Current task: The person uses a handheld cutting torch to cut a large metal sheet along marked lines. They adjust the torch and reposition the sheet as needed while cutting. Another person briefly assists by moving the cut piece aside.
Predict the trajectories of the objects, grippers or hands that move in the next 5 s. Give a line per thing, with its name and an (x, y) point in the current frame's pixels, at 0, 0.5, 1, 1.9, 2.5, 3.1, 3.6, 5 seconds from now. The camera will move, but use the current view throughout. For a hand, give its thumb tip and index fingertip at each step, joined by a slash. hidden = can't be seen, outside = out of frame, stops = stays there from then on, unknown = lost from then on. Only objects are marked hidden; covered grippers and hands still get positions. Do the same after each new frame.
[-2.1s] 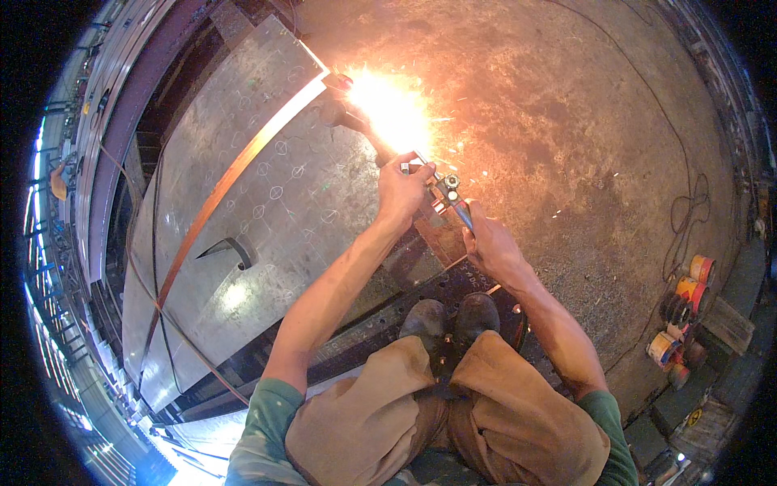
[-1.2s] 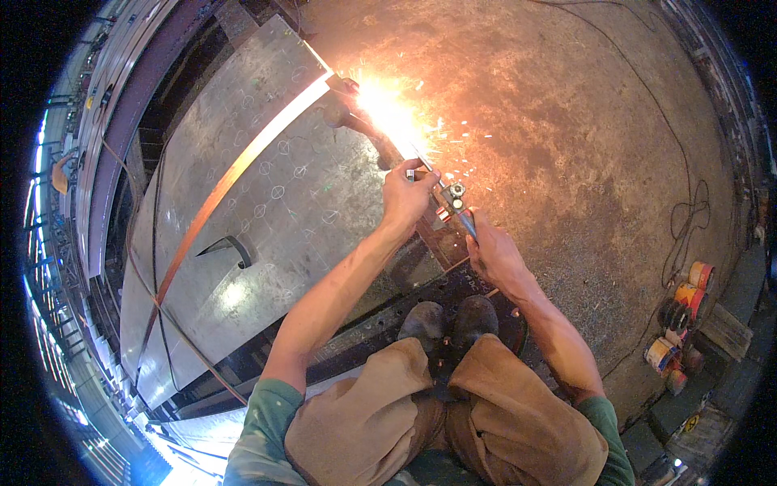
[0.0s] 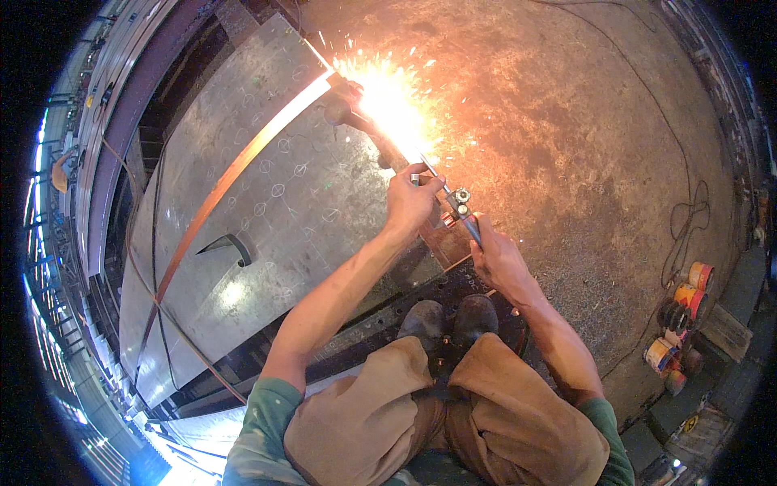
handheld gas cutting torch: (446, 191) (451, 193) (449, 195) (453, 200) (455, 205) (457, 206) (457, 208) (461, 213)
small metal-topped lighter: (415, 179) (419, 182) (417, 184) (422, 189) (423, 191) (426, 193) (425, 195) (428, 200)
left hand: (442, 179)/(430, 171) (443, 183)/(432, 175) (443, 187)/(432, 179) (447, 191)/(437, 183) (452, 191)/(441, 181) (453, 194)/(443, 186) (453, 199)/(444, 191) (456, 201)/(445, 197)
right hand: (475, 245)/(478, 219) (475, 248)/(479, 218) (478, 249)/(481, 222) (481, 256)/(484, 228) (484, 257)/(485, 232) (486, 260)/(487, 237) (487, 263)/(488, 236) (490, 267)/(493, 240)

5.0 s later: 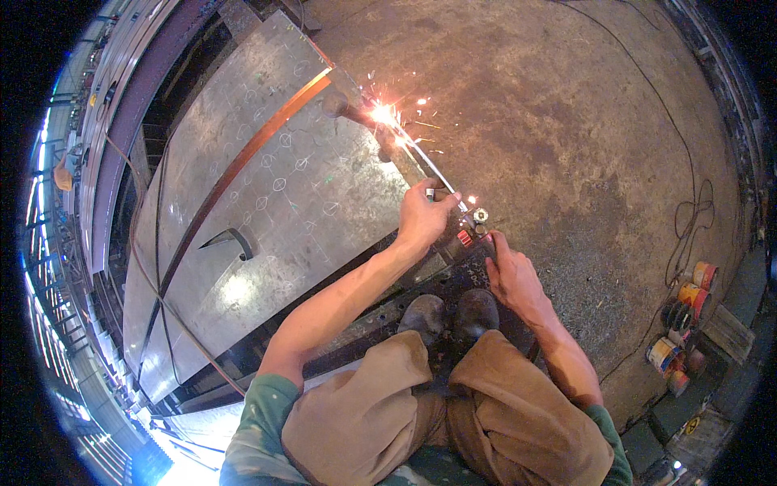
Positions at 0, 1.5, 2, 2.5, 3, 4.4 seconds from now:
small metal-topped lighter: (430, 193) (435, 200) (437, 201) (437, 201) (438, 202) (412, 182)
left hand: (457, 195)/(446, 190) (461, 203)/(448, 197) (463, 203)/(450, 199) (463, 205)/(451, 201) (464, 207)/(451, 202) (438, 175)/(432, 179)
right hand: (492, 262)/(495, 235) (496, 268)/(498, 241) (497, 269)/(500, 242) (496, 270)/(501, 243) (498, 270)/(501, 243) (494, 278)/(495, 253)

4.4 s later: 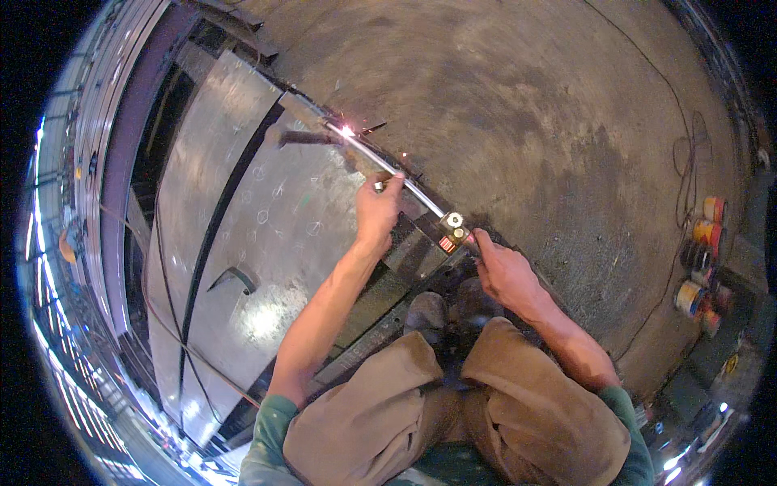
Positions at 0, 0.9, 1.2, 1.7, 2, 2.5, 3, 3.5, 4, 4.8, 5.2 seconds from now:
handheld gas cutting torch: (430, 204) (422, 216) (427, 213) (491, 238) (498, 243) (451, 220) (437, 218) (425, 219) (419, 223) stops
small metal-topped lighter: (379, 187) (362, 191) (367, 190) (450, 215) (456, 219) (402, 193) (386, 191) (376, 196) (367, 199) stops
left hand: (402, 174)/(398, 178) (386, 177)/(382, 182) (392, 176)/(387, 181) (471, 211)/(462, 212) (476, 216)/(467, 216) (424, 180)/(418, 180) (407, 177)/(402, 178) (394, 181)/(396, 183) (387, 184)/(387, 186) stops
right hand: (482, 264)/(478, 238) (476, 278)/(470, 241) (479, 272)/(475, 237) (530, 301)/(533, 268) (534, 307)/(540, 279) (485, 290)/(486, 264) (479, 286)/(474, 254) (470, 282)/(465, 254) (463, 290)/(462, 256) stops

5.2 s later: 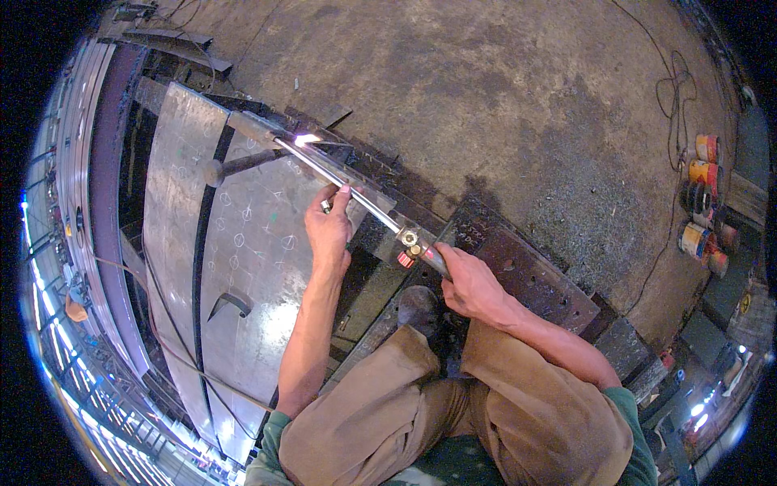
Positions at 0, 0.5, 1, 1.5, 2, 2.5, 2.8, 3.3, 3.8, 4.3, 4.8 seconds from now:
right hand: (447, 283)/(439, 245) (449, 282)/(439, 247) (450, 282)/(439, 247) (448, 280)/(441, 244) (448, 281)/(439, 245) (448, 279)/(441, 244) (449, 279)/(442, 245) (447, 277)/(442, 249) (437, 270)/(443, 247) stops

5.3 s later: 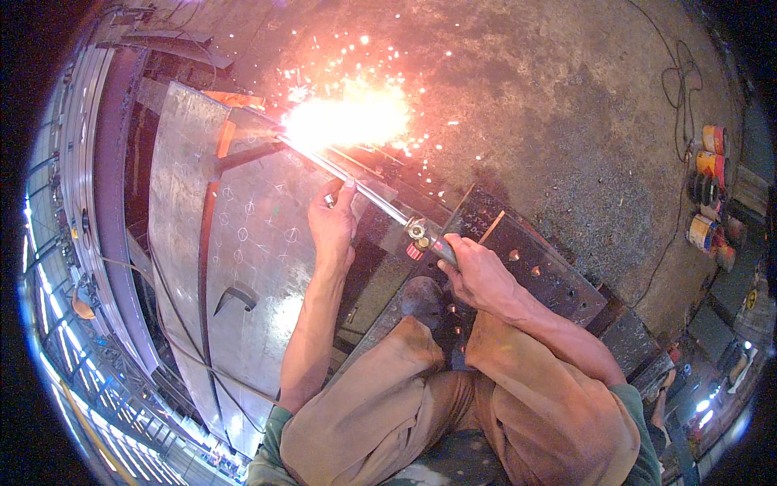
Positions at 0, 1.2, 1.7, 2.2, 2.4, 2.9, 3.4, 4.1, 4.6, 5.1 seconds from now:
handheld gas cutting torch: (396, 214) (399, 215) (401, 215) (409, 211) (415, 209) (430, 210) stops
small metal-topped lighter: (330, 200) (331, 202) (333, 200) (343, 197) (351, 194) (363, 187) (365, 187) (367, 189) (372, 188) (374, 188)
left hand: (348, 180)/(348, 181) (353, 180)/(352, 180) (353, 180)/(354, 180) (364, 178)/(365, 176) (367, 176)/(366, 176) (380, 176)/(376, 174) (381, 173)/(377, 174) (382, 175)/(377, 174) (387, 176)/(379, 176) (390, 177)/(384, 178)
right hand: (445, 265)/(449, 242) (449, 264)/(452, 243) (451, 265)/(454, 245) (456, 261)/(457, 241) (459, 260)/(462, 244) (465, 256)/(472, 238) (463, 259)/(468, 247) (469, 259)/(471, 242) stops

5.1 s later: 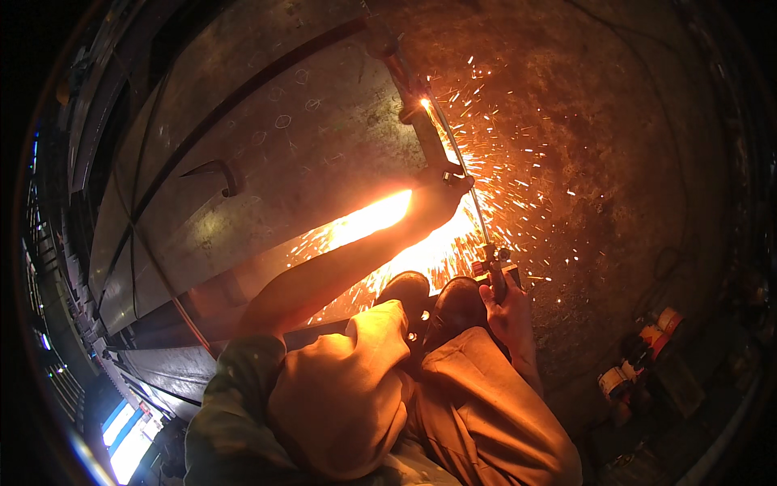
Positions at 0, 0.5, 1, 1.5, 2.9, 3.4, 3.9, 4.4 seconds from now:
small metal-topped lighter: (448, 177) (451, 179) (452, 181) (451, 184) (452, 189) (454, 192) stops
left hand: (472, 180)/(459, 175) (473, 182)/(461, 178) (474, 186)/(460, 181) (474, 187)/(461, 182) (472, 193)/(460, 189) (480, 196)/(466, 191) stops
right hand: (482, 286)/(490, 278) (485, 287)/(492, 280) (483, 291)/(492, 282) (485, 292)/(493, 285) (485, 297)/(494, 288) (489, 300)/(496, 292) stops

